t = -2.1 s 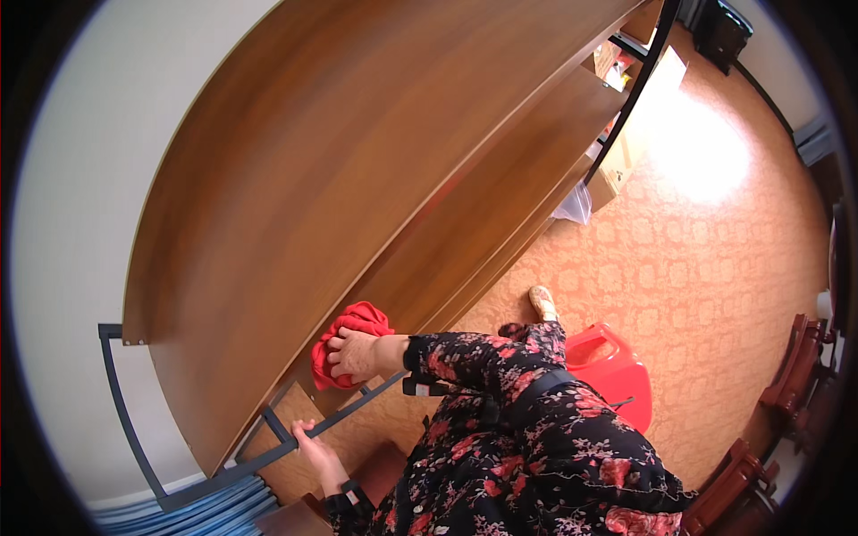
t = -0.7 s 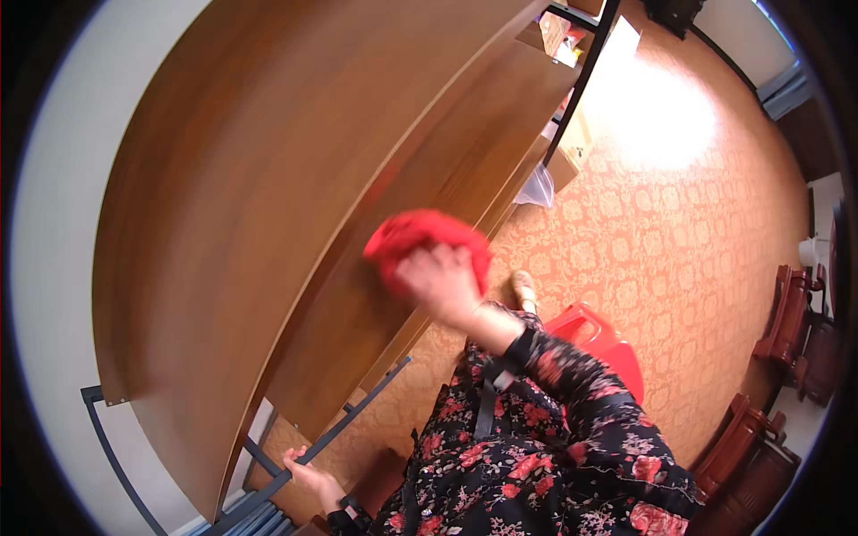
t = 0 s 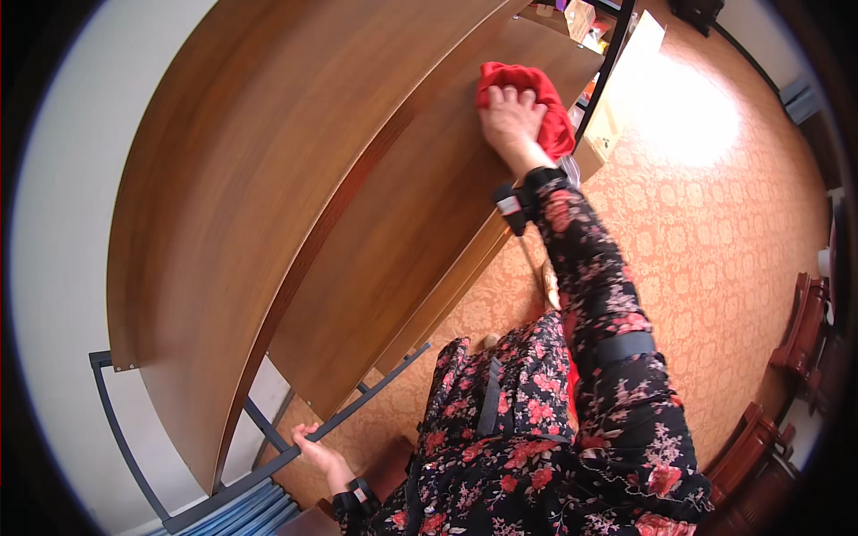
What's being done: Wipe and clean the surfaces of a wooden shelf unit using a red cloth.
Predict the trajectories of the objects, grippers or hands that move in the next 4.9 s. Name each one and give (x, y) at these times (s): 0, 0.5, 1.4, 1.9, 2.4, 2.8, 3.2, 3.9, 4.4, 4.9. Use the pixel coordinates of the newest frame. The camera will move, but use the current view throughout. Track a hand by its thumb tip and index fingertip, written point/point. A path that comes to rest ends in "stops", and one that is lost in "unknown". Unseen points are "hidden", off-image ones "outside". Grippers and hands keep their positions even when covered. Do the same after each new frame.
red cloth: (527, 107) (368, 313) (558, 84) (425, 220) (464, 194) (508, 142) (373, 314) (328, 395) hidden hidden
left hand: (291, 431)/(299, 427) (288, 461)/(296, 456) (300, 469)/(307, 465) (297, 434)/(305, 430) (307, 423)/(317, 423) (310, 413)/(321, 414) (314, 413)/(325, 414) (320, 412)/(329, 411) (324, 415)/(332, 412) (320, 398)/(330, 398)
right hand: (481, 113)/(490, 93) (381, 345)/(359, 340) (474, 81)/(481, 58) (395, 255)/(388, 233) (463, 224)/(453, 206) (465, 157)/(465, 133) (383, 349)/(363, 341) (336, 388)/(317, 382) (415, 358)/(398, 347) (339, 347)/(326, 338)

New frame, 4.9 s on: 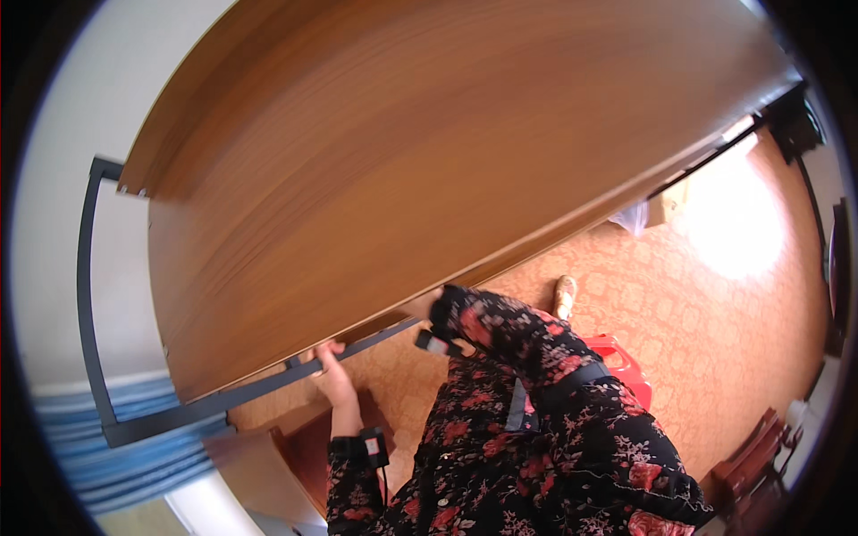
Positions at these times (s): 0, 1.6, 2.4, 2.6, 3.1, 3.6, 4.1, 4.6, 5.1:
red cloth: hidden (524, 167) (491, 191) (491, 199) (479, 277) (690, 82) (484, 78) (380, 128) (702, 34)
left hand: (324, 337)/(334, 340) (303, 360)/(307, 358) (403, 380)/(407, 381) (425, 385)/(431, 379) (389, 403)/(387, 386) (315, 354)/(294, 337) (241, 370)/(224, 353) (207, 392)/(184, 371) (236, 363)/(218, 350)
right hand: (355, 289)/(345, 276) (503, 201)/(494, 172) (457, 220)/(448, 191) (447, 238)/(438, 209) (483, 288)/(474, 267) (695, 150)/(704, 88) (431, 167)/(432, 107) (392, 210)/(352, 158) (676, 34)/(680, 19)

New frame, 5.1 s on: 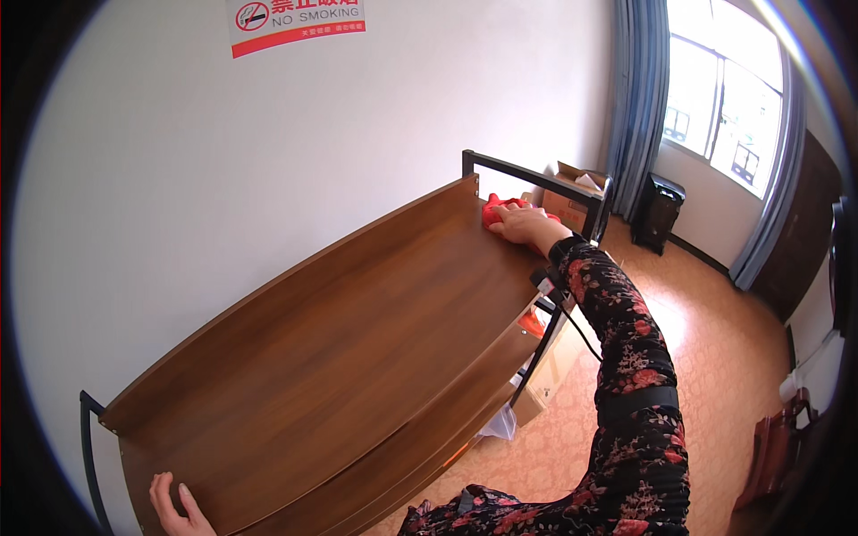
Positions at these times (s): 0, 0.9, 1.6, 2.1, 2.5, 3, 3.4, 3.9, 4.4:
red cloth: (512, 213) (344, 326) (400, 273) (522, 251) (402, 188) (388, 189) (385, 240) (267, 324) (165, 377)
left hand: (181, 486)/(169, 476) (330, 407)/(328, 357) (412, 261)/(407, 250) (528, 270)/(538, 234) (401, 175)/(393, 169) (370, 160)/(370, 159) (400, 231)/(390, 207) (259, 318)/(256, 290) (154, 371)/(150, 346)
right hand: (489, 230)/(495, 212) (474, 229)/(469, 200) (546, 197)/(537, 190) (513, 336)/(513, 305) (501, 343)/(503, 312) (506, 353)/(510, 322) (522, 349)/(525, 316) (529, 338)/(531, 314) (544, 322)/(540, 302)

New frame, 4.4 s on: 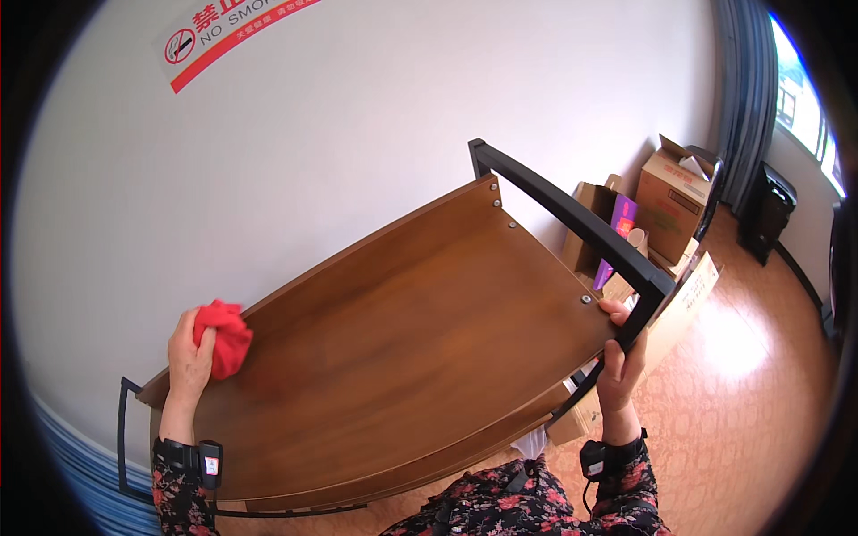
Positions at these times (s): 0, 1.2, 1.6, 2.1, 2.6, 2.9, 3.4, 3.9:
red cloth: (221, 338) (536, 324) (513, 305) (483, 244) (333, 349) (227, 390) (445, 287) (380, 306)
left hand: (212, 332)/(211, 310) (540, 367)/(570, 312) (497, 337)/(533, 291) (501, 259)/(505, 224) (340, 381)/(347, 334) (238, 396)/(231, 365) (456, 311)/(473, 268) (342, 294)/(356, 262)
right hand: (612, 339)/(615, 313) (611, 339)/(605, 299) (623, 332)/(615, 296) (629, 345)/(606, 314) (641, 346)/(615, 314) (649, 350)/(616, 319) (648, 345)/(621, 314) (654, 339)/(623, 311)

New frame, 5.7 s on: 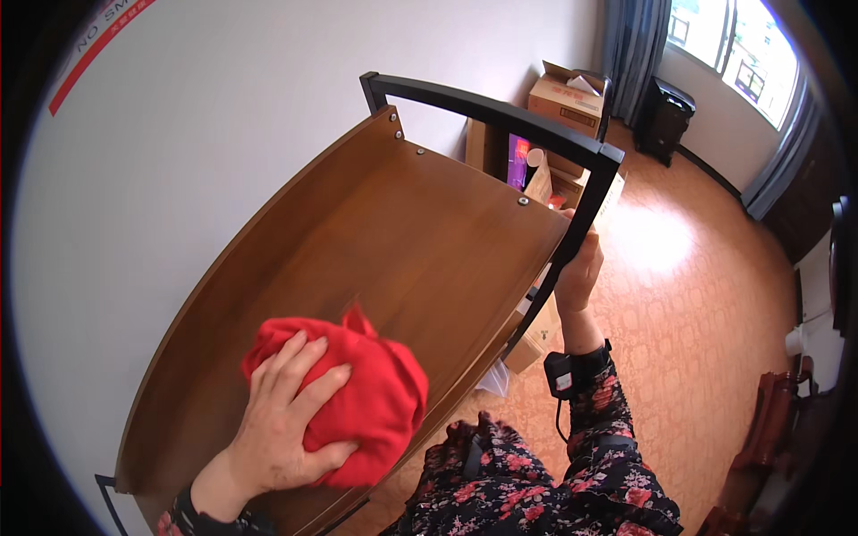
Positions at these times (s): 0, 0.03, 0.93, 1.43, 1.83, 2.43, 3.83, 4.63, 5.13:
red cloth: (342, 397) (352, 390) (413, 237) (213, 455) (203, 468) (374, 339) (405, 436) (282, 374) (457, 319)
left hand: (351, 451)/(341, 379) (359, 440)/(353, 367) (426, 250)/(412, 199) (218, 470)/(193, 439) (211, 475)/(183, 449) (401, 357)/(385, 288) (415, 468)/(439, 408) (295, 391)/(268, 332) (471, 345)/(479, 269)
right hand: (600, 232)/(565, 214) (598, 235)/(563, 219) (626, 232)/(594, 214) (646, 211)/(612, 211) (643, 210)/(615, 195) (626, 222)/(590, 232) (620, 219)/(587, 230) (626, 225)/(591, 229) (632, 228)/(599, 231)

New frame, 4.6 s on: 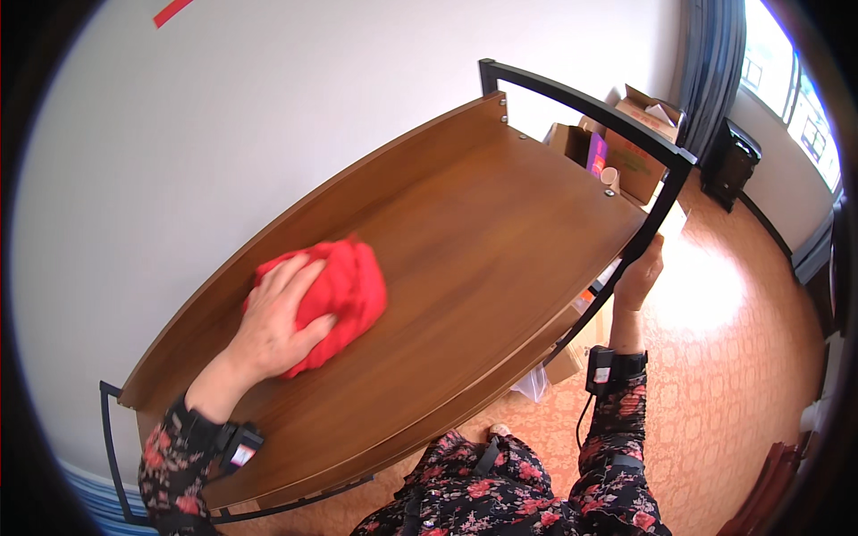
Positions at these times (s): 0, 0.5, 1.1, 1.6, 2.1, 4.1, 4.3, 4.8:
red cloth: (322, 304) (509, 262) (243, 382) (270, 376) (430, 239) (365, 289) (365, 289) (297, 328)
left hand: (328, 326)/(316, 266) (509, 305)/(529, 237) (249, 393)/(233, 363) (276, 385)/(258, 354) (453, 247)/(441, 195) (449, 327)/(430, 282) (218, 384)/(177, 353) (191, 469)/(206, 417)
right hand: (662, 235)/(630, 236) (667, 240)/(637, 238) (593, 313)/(586, 303) (504, 309)/(502, 299) (521, 300)/(518, 288) (650, 168)/(641, 153) (594, 201)/(571, 173) (392, 288)/(353, 265)

